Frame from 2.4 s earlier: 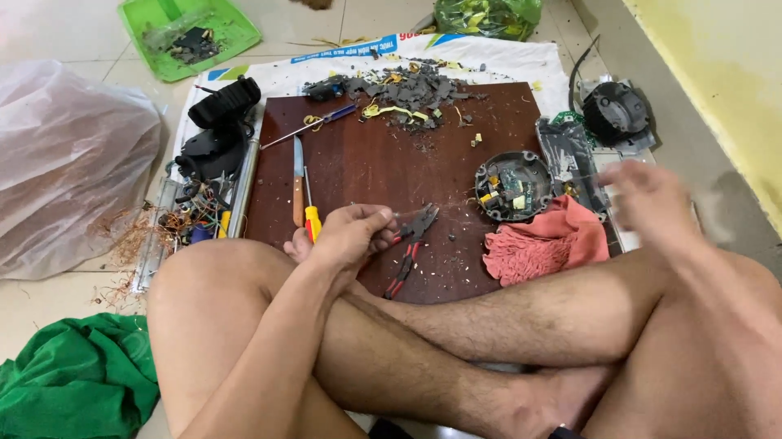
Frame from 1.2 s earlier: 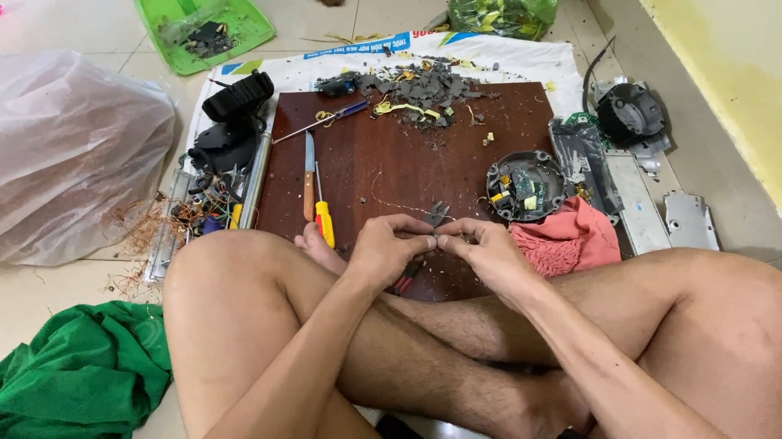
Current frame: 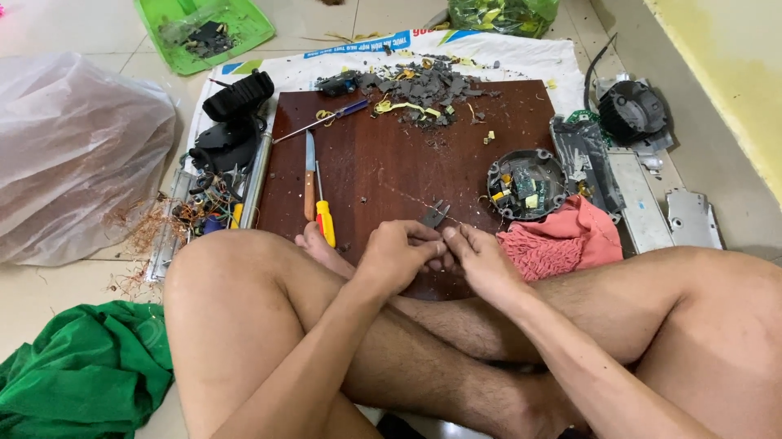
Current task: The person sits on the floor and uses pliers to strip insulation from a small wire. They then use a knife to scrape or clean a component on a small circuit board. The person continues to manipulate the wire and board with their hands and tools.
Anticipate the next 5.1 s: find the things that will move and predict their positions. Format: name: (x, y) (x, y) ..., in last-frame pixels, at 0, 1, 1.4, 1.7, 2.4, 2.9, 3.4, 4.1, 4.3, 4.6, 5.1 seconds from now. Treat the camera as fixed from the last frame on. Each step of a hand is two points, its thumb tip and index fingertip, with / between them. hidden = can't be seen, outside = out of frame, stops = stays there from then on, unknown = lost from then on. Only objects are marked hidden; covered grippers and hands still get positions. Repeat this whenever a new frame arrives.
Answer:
thin copper wire: (425, 205) (412, 198) (401, 204) (380, 208) (448, 198) (432, 229) (472, 246) (399, 247) (295, 195) (288, 201) (283, 207)
left hand: (438, 249)/(438, 241) (432, 239)/(431, 243) (419, 231)/(425, 244) (426, 227)/(429, 225) (379, 202)/(388, 201) (422, 228)/(437, 232) (447, 266)/(450, 277) (379, 202)/(390, 205) (260, 158)/(270, 150) (179, 210)/(171, 219) (187, 202)/(159, 204)
right hand: (448, 231)/(443, 254) (436, 225)/(435, 244) (435, 221)/(429, 248) (431, 245)/(430, 260) (565, 186)/(561, 209) (451, 220)/(448, 245) (554, 221)/(548, 216) (423, 280)/(434, 307) (454, 241)/(454, 259) (476, 234)/(474, 242) (534, 208)/(539, 210)

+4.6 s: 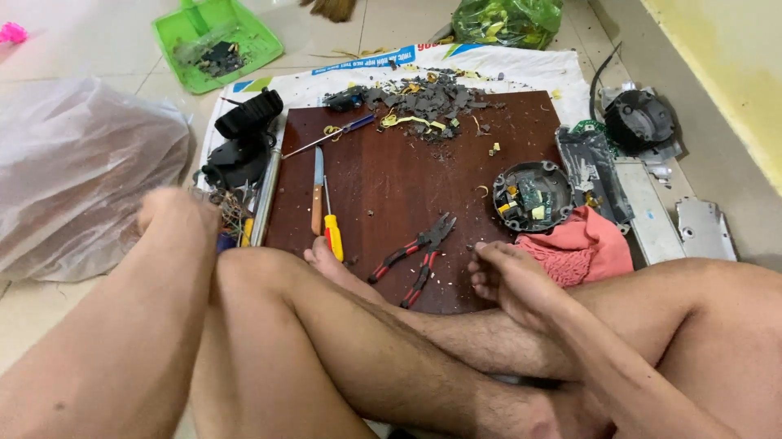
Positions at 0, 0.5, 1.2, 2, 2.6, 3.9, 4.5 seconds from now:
red and black pliers: (423, 248) (423, 248) (423, 248) (428, 247) (444, 254) (462, 260) (466, 262)
small green circuit board: (536, 205) (536, 205) (535, 201) (510, 245) (503, 249) (508, 242) (510, 247)
left hand: (192, 218)/(184, 227) (200, 211)/(173, 212) (416, 263)/(413, 259) (422, 281)/(396, 250) (418, 263)/(413, 247) (441, 278)/(444, 252) (446, 289)/(455, 273)
right hand: (483, 245)/(480, 254) (542, 220)/(547, 222) (532, 223)/(549, 199) (489, 253)/(516, 242) (500, 237)/(510, 247) (515, 220)/(514, 254) (516, 219)/(517, 250)

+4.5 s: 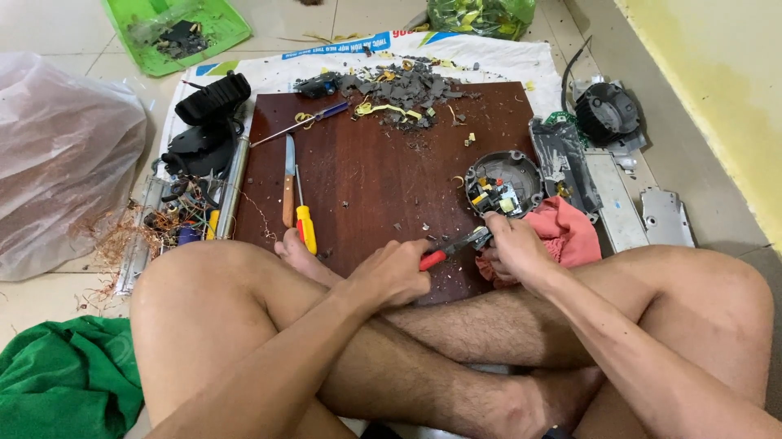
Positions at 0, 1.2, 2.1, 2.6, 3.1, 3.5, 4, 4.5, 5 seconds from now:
red and black pliers: (437, 254) (435, 249) (436, 249) (437, 253) (438, 254) (436, 245) (439, 249) (408, 223) (387, 228)
small green circuit board: (481, 237) (480, 238) (477, 228) (475, 229) (476, 232) (479, 230) (478, 238) (482, 217) (457, 244)
left hand: (419, 280)/(428, 264) (403, 266)/(430, 227) (420, 272)/(420, 263) (430, 281)/(428, 278) (433, 280)/(426, 286) (419, 265)/(421, 256) (418, 270)/(421, 257) (396, 240)/(392, 230) (382, 227)/(357, 216)
right hand: (487, 209)/(488, 239) (486, 212)/(487, 254) (487, 213)/(486, 246) (481, 214)/(480, 245) (481, 211)/(486, 242) (489, 210)/(493, 240) (488, 216)/(484, 248) (497, 207)/(481, 231) (459, 238)/(458, 253)

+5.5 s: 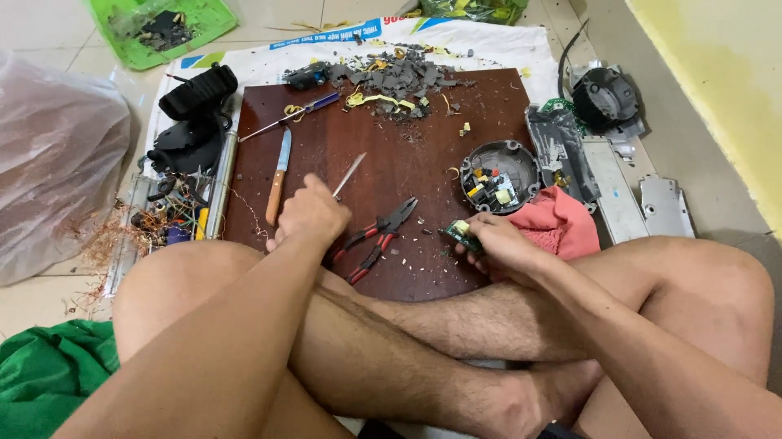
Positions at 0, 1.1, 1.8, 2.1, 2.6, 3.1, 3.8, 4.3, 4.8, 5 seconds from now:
small green circuit board: (463, 234) (433, 265) (427, 270) (453, 259) (462, 243) (461, 244) (456, 249) (456, 249) (457, 249) (463, 247)
yellow-handled screwdriver: (325, 207) (343, 234) stops
blue-handled screwdriver: (304, 109) (304, 109) (261, 129) (292, 139) (462, 303) (428, 325) (415, 310) (405, 298) (453, 282) (451, 302)
left hand: (324, 198)/(316, 196) (278, 214)/(270, 211) (221, 182)/(216, 180) (279, 165)/(268, 168) (447, 256)/(425, 230) (445, 269)/(444, 265) (436, 260)/(433, 262) (457, 265)/(454, 263) (450, 295)/(441, 294) (422, 309)/(425, 310)
right hand: (471, 232)/(464, 230) (442, 263)/(443, 266) (441, 272)/(439, 275) (461, 259)/(460, 258) (471, 244)/(471, 253) (470, 243)/(472, 257) (468, 247)/(468, 257) (462, 246)/(467, 268) (468, 244)/(472, 266) (472, 242)/(473, 256)

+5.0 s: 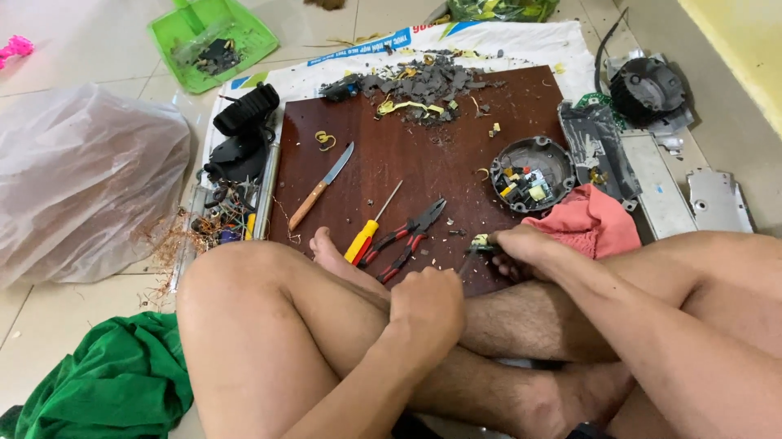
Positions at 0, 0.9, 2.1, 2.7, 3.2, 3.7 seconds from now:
left hand: (438, 300)/(442, 302) (443, 284)/(443, 296) (439, 284)/(444, 283) (459, 268)/(460, 276) (430, 279)/(432, 286) (445, 283)/(448, 280)
right hand: (492, 238)/(495, 253) (492, 246)/(497, 260) (489, 246)/(489, 243) (491, 238)/(489, 243) (493, 244)/(482, 235) (496, 240)/(485, 227)

